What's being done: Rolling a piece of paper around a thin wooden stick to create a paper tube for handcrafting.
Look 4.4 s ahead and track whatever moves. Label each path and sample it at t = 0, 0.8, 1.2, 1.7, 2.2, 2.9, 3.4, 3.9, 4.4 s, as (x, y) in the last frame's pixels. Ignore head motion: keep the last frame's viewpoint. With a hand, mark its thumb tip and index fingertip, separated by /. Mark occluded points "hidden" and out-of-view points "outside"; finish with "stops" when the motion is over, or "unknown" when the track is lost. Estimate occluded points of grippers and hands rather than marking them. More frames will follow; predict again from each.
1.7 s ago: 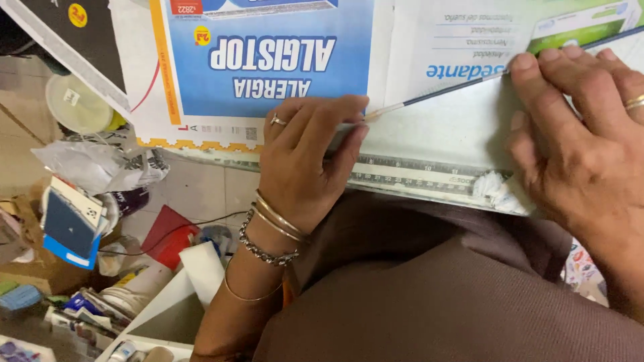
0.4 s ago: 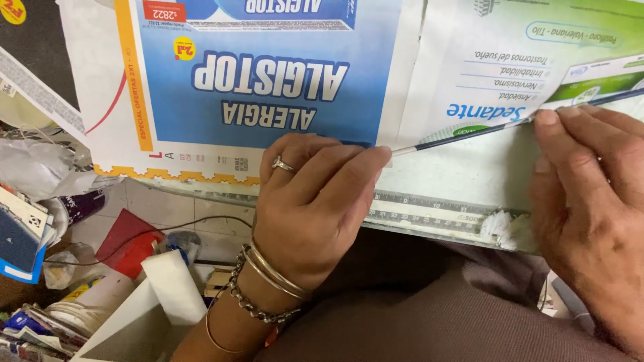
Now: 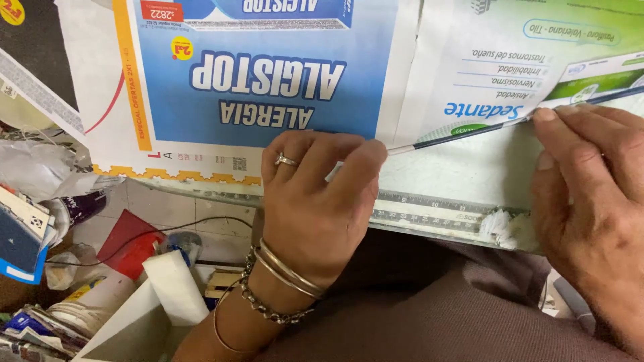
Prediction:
thin wooden stick: (513, 122) (517, 121) (521, 122) (526, 123) (539, 122) (531, 126) (532, 127) (533, 129) (526, 130)
left hand: (363, 145)/(377, 157) (389, 154)/(375, 157) (396, 163)/(384, 157) (395, 163)/(402, 145) (416, 153)/(417, 158) (378, 162)/(377, 177) (378, 157)/(380, 168) (382, 159)/(379, 163) (383, 157)/(378, 169)
right hand: (560, 138)/(540, 110) (567, 141)/(541, 111) (563, 146)/(543, 108) (561, 145)/(545, 114) (572, 148)/(547, 120) (577, 152)/(546, 121) (547, 155)/(546, 123) (531, 116)/(548, 117) (515, 120)/(537, 117)

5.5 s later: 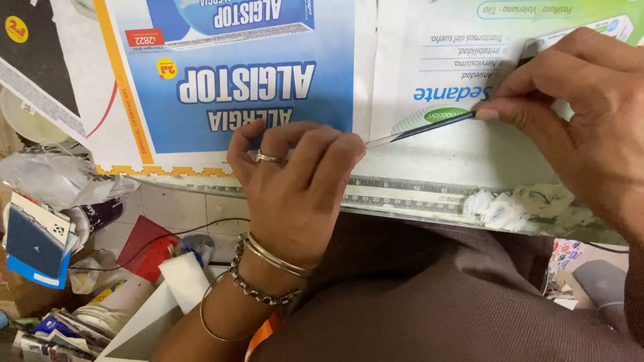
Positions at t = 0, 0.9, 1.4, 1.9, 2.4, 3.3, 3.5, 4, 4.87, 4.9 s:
left hand: (341, 128)/(355, 153) (365, 145)/(351, 157) (356, 147)/(343, 159) (352, 147)/(350, 142) (345, 154)/(352, 158) (340, 148)/(364, 150) (340, 146)/(365, 146) (362, 145)/(374, 153) (349, 151)/(379, 144) (350, 154)/(379, 145)
right hand: (481, 103)/(503, 97) (477, 108)/(503, 98) (477, 104)/(483, 98) (474, 102)/(474, 97) (472, 114)/(477, 106) (471, 116)/(476, 110) (471, 113)/(478, 109) (472, 110)/(476, 105) stops

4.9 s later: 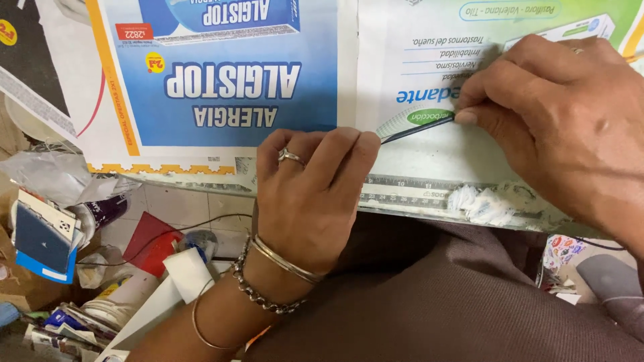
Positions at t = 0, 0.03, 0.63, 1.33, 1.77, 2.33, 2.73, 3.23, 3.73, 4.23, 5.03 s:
blue and green printed flyer sheet: (345, 64) (346, 65) (349, 73) (352, 73) (354, 71) (351, 71) (347, 70) (354, 72) (350, 71) (352, 69) (358, 64)
left hand: (338, 147)/(368, 140) (340, 150)/(368, 141) (350, 150)/(366, 147) (361, 153)/(370, 152) (374, 157)/(377, 151) (348, 139)/(372, 145) (346, 141)/(359, 138) (342, 145)/(341, 149) (311, 143)/(344, 145) (349, 145)/(341, 151) (346, 140)/(349, 147)
right hand: (461, 96)/(469, 96) (461, 99)/(469, 98) (467, 116)/(472, 111) (459, 120)/(466, 114) (448, 124)/(473, 121) (449, 114)/(478, 120) (446, 113)/(474, 119) (446, 113)/(477, 116) (446, 112)/(478, 116) (445, 113)/(477, 114) (452, 117)/(455, 120)

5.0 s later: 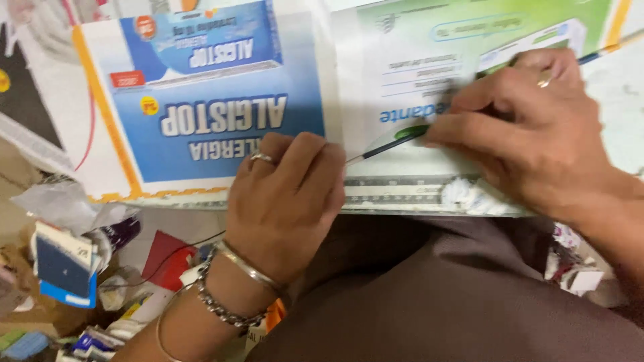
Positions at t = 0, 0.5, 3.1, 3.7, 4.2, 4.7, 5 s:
thin wooden stick: (459, 118) (463, 115) (453, 121) (427, 125) (447, 109) (441, 110) (435, 110)
left hand: (327, 159)/(330, 165) (335, 168)/(341, 172) (342, 181)/(351, 155) (352, 147)/(329, 159) (356, 148)/(343, 144) (351, 146)/(346, 139) (348, 153)/(346, 138)

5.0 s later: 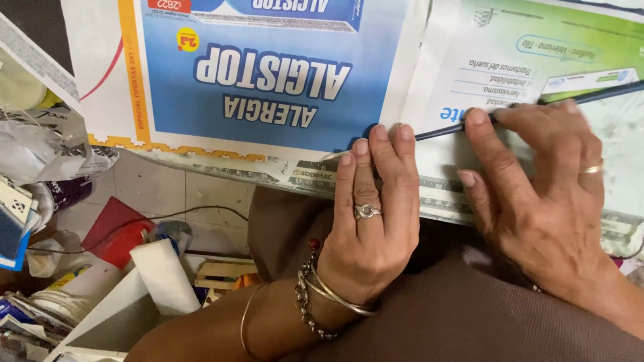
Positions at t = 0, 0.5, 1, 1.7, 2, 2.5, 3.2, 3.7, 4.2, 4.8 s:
blue and green printed flyer sheet: (401, 68) (399, 66) (406, 100) (389, 86) (391, 88) (399, 90) (394, 88) (395, 85) (401, 90) (414, 105)
thin wooden stick: (505, 116) (502, 104) (517, 168) (496, 153) (500, 154) (499, 156) (491, 159) (489, 156) (493, 155) (513, 162)
left hand: (395, 143)/(406, 126) (448, 187)/(412, 124) (424, 210)/(414, 161) (455, 220)/(449, 156) (452, 211)/(452, 158) (446, 206)/(449, 155) (444, 206)/(448, 155) (441, 201)/(449, 147) (457, 207)/(449, 143) (452, 226)/(444, 141)
right hand: (466, 167)/(478, 114) (461, 168)/(464, 104) (445, 212)/(460, 164) outside outside (597, 156)/(603, 143) (570, 157)/(593, 148) (574, 143)/(596, 152) (582, 136)/(611, 147) (426, 240)/(481, 120)

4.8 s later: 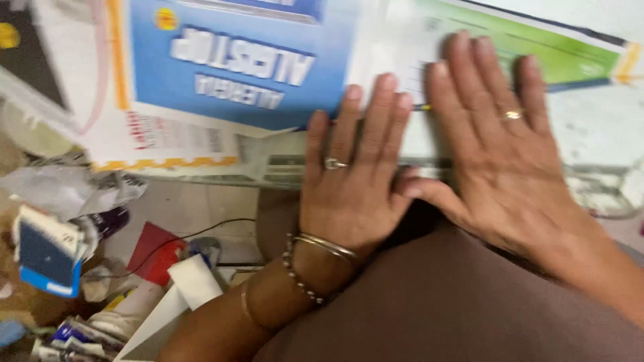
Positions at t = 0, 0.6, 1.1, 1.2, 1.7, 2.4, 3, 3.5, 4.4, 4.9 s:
blue and green printed flyer sheet: (362, 65) (354, 44) (355, 37) (356, 38) (398, 44) (398, 29) (397, 13) (393, 8) (402, 25) (374, 21)
thin wooden stick: (468, 101) (458, 87) (451, 81) (452, 80) (490, 97) (479, 79) (476, 56) (468, 52) (494, 72) (458, 64)
left hand: (421, 176)/(401, 95) (408, 147)/(402, 71) (406, 137)/(398, 54) (408, 137)/(397, 54) (444, 145)/(442, 65) (361, 73)/(321, 2) (337, 47)/outside (347, 37)/outside (431, 123)/(446, 58) (426, 119)/(425, 43)
right hand: (401, 195)/(433, 68) (384, 190)/(432, 39) (381, 181)/(427, 24) (385, 182)/(436, 21) (450, 197)/(480, 87) (438, 184)/(500, 41) (426, 161)/outside (422, 151)/outside (441, 160)/outside (419, 162)/(473, 0)

